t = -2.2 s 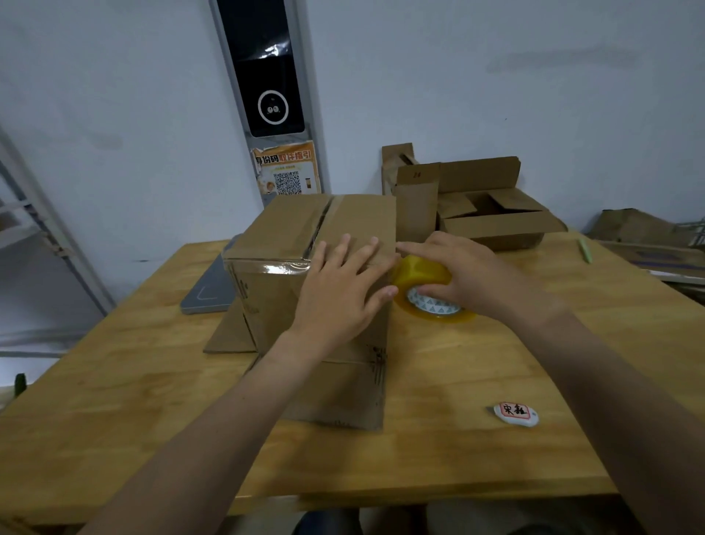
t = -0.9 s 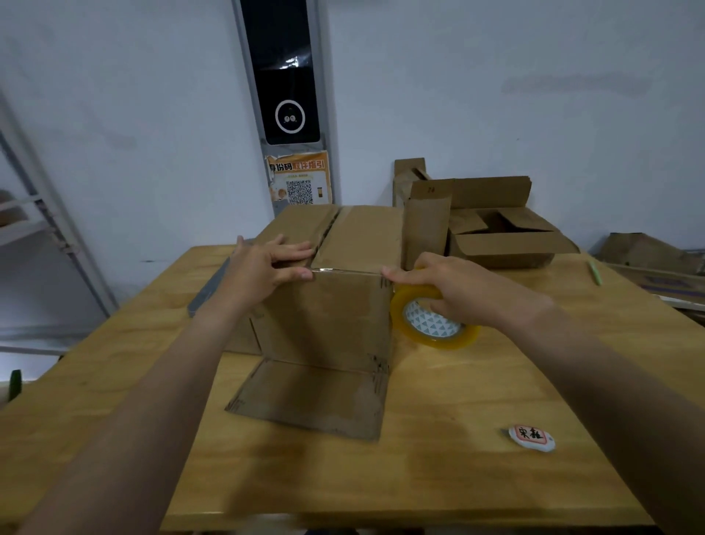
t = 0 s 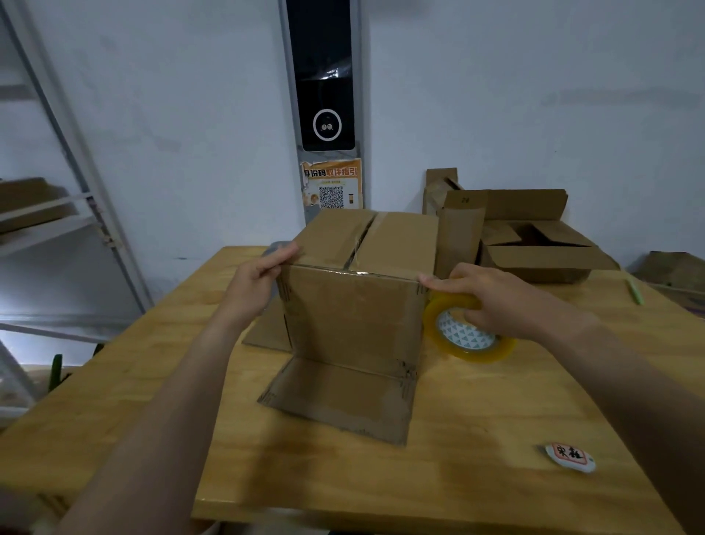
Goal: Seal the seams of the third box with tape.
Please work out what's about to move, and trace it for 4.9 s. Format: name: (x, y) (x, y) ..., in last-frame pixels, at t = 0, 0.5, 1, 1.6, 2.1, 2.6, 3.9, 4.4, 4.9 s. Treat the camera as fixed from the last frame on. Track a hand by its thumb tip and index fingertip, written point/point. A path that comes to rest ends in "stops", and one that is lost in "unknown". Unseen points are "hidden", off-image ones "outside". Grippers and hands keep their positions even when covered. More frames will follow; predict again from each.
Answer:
cardboard box with taped seams and shipping label: (355, 298) (353, 297) (338, 293) (340, 291) (356, 281) (397, 284) (433, 287) stops
yellow roll of packing tape: (467, 327) (462, 329) (436, 336) (440, 325) (425, 349) (351, 380) (382, 366) (384, 365) (395, 382)
left hand: (274, 273)/(297, 250) (277, 273)/(306, 249) (391, 285)/(394, 275) (409, 290)/(388, 286) (389, 307)/(371, 297) (375, 320)/(358, 302) (384, 308)/(337, 287) (383, 324)/(381, 336) (387, 336)/(387, 346)
right hand: (453, 305)/(417, 268) (447, 309)/(413, 267) (435, 340)/(442, 297) (428, 339)/(422, 299) (415, 327)/(410, 310) (416, 260)/(420, 243) (360, 299)/(353, 264) (368, 309)/(357, 263) (372, 309)/(355, 261)

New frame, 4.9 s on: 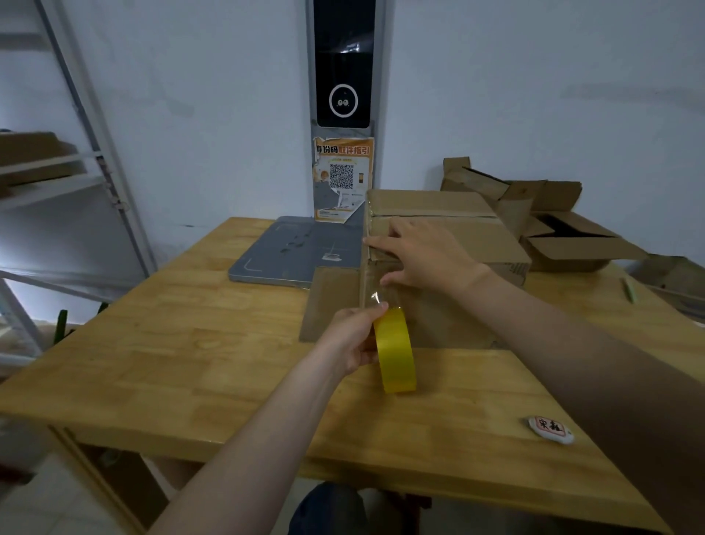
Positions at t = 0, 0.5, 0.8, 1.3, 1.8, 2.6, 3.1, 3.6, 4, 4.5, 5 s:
yellow roll of packing tape: (394, 350) (390, 348) (396, 350) (394, 353) (398, 352) (394, 354) (393, 355) (383, 364) (363, 360) (358, 358) (338, 331)
small white box cutter with red label: (551, 429) (551, 429) (550, 429) (531, 377) (410, 282) (388, 291) (387, 291) (417, 292) (442, 371) (462, 403) (462, 403)
left hand: (391, 307)/(389, 317) (389, 305)/(374, 308) (396, 309)/(374, 312) (391, 312)/(377, 311) (390, 314)/(386, 308) (389, 312)/(385, 307) (387, 314)/(384, 308) (380, 322)/(376, 318) (356, 322)/(354, 314) (353, 321)/(348, 311) (334, 294)/(331, 283)
right hand: (378, 281)/(366, 234) (511, 371)/(499, 353) (551, 440)/(546, 425) (528, 380)/(522, 380) (406, 287)/(408, 281) (389, 284)/(394, 276) (392, 280)/(393, 270) (418, 299)/(426, 295) (444, 384)/(441, 376) (432, 358)/(430, 341) (377, 261)/(360, 234)

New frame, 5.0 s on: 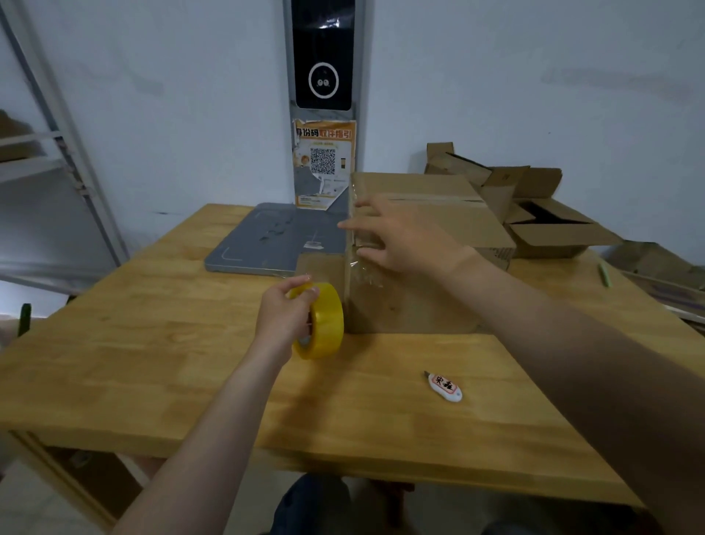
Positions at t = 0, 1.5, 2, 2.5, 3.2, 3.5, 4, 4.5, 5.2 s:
cardboard box with taped seams and shipping label: (425, 254) (425, 254) (425, 254) (425, 254) (425, 254) (425, 254) (425, 254) (425, 254) (350, 261)
yellow roll of packing tape: (319, 321) (320, 315) (326, 315) (338, 323) (432, 340) (418, 345) (458, 349) (456, 328) (342, 298)
small white box cutter with red label: (445, 387) (445, 387) (445, 387) (445, 387) (445, 387) (460, 425) (541, 404) (612, 410) (612, 410)
left hand: (315, 284)/(312, 272) (312, 280)/(310, 269) (322, 278)/(321, 269) (338, 284)/(339, 274) (439, 311)/(448, 300) (426, 314)/(433, 302) (466, 321)/(478, 309) (461, 297)/(470, 282) (341, 256)/(331, 237)
right hand: (359, 249)/(340, 221) (380, 272)/(361, 214) (369, 257)/(362, 240) (402, 281)/(387, 253) (485, 399)/(466, 384) (462, 404)/(447, 392) (526, 394)/(525, 397) (532, 305)/(519, 261) (419, 287)/(394, 256)

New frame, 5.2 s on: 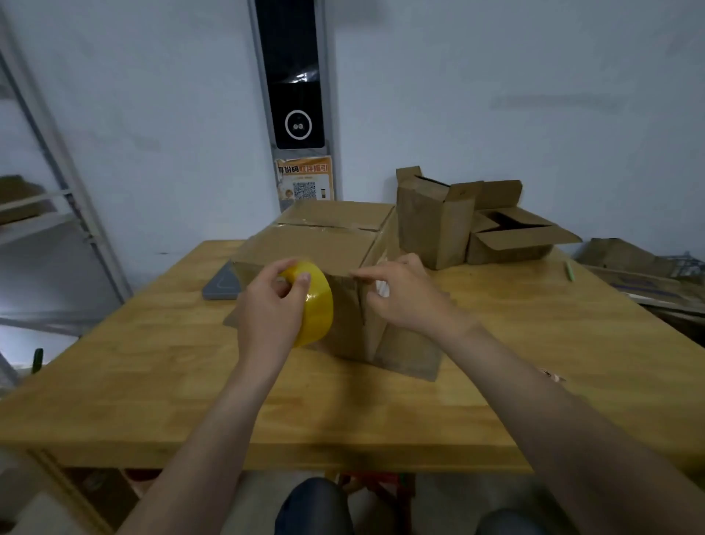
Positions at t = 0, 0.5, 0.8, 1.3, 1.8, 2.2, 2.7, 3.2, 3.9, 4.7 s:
cardboard box with taped seams and shipping label: (322, 276) (313, 281) (316, 284) (350, 289) (381, 297) (377, 290) stops
yellow roll of packing tape: (307, 303) (254, 275) (267, 272) (281, 278) (279, 262) (294, 308) (397, 338) (433, 335) (525, 297) (503, 264)
left hand: (302, 269)/(295, 255) (278, 255)/(244, 234) (290, 263)/(260, 234) (337, 286)/(275, 244) (310, 265)/(269, 239) (304, 280)/(292, 249) (368, 319)/(370, 307) (398, 304)/(403, 300) (280, 229)/(277, 226) (272, 249)/(272, 251)
right hand: (374, 290)/(351, 266) (338, 229)/(342, 204) (337, 228)/(347, 214) (378, 238)/(394, 231) (405, 262)/(425, 255) (392, 286)/(401, 257) (383, 368)/(395, 309) (424, 363)/(418, 295) (512, 306)/(487, 282) (481, 270)/(454, 246)

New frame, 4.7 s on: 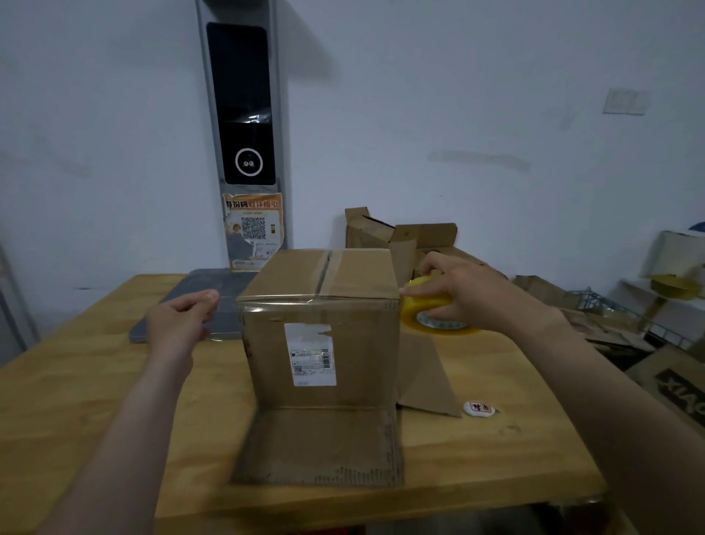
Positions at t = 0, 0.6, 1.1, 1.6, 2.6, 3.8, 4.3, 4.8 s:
yellow roll of packing tape: (441, 307) (432, 313) (436, 322) (436, 323) (437, 325) (422, 326) (431, 324) (434, 324)
left hand: (216, 291)/(216, 292) (225, 308)/(229, 309) (240, 299)/(247, 302) (242, 297)/(236, 292) (338, 311)/(345, 293) (389, 323)/(365, 284) (396, 312)/(393, 296) (391, 309)/(393, 293)
right hand: (422, 312)/(398, 289) (413, 321)/(384, 304) (416, 327)/(389, 306) (416, 329)/(392, 307) (416, 326)/(390, 302) (404, 325)/(383, 298) (426, 328)/(425, 285) (430, 330)/(426, 287)

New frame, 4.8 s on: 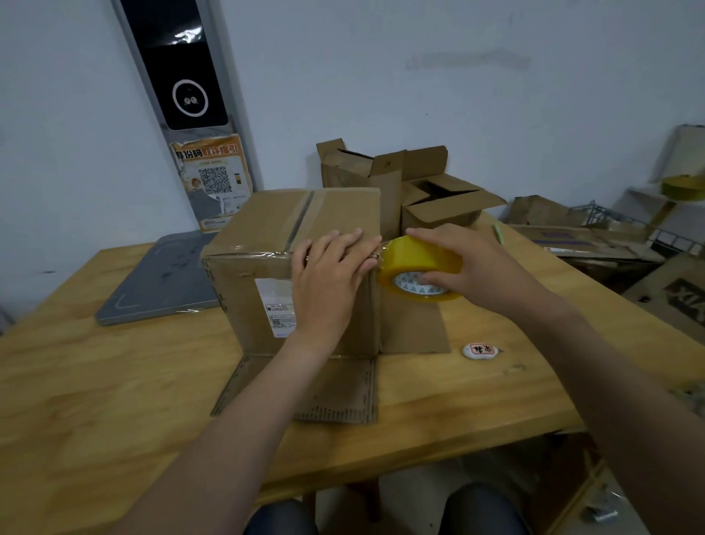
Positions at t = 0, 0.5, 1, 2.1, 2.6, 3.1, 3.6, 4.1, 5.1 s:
cardboard box with taped seams and shipping label: (297, 278) (297, 278) (297, 278) (297, 278) (297, 278) (287, 274) (288, 273) (279, 273) (279, 279)
yellow roll of packing tape: (422, 269) (415, 271) hidden (381, 275) (383, 277) (404, 270) (413, 279) (321, 331) (261, 360)
left hand: (370, 257)/(371, 237) (345, 262)/(353, 241) (273, 256)/(270, 230) (187, 262)/(200, 264) (320, 264)/(310, 226) (357, 248)/(347, 246) (365, 249)/(343, 256) (276, 276)/(266, 267) (252, 295)/(237, 261)
right hand: (419, 277)/(409, 225) (401, 270)/(391, 222) (358, 262)/(340, 237) (362, 277)/(345, 241) (360, 277)/(335, 239) (404, 279)/(404, 232) (402, 288)/(397, 243) (323, 339)/(305, 284) (243, 353)/(236, 314)

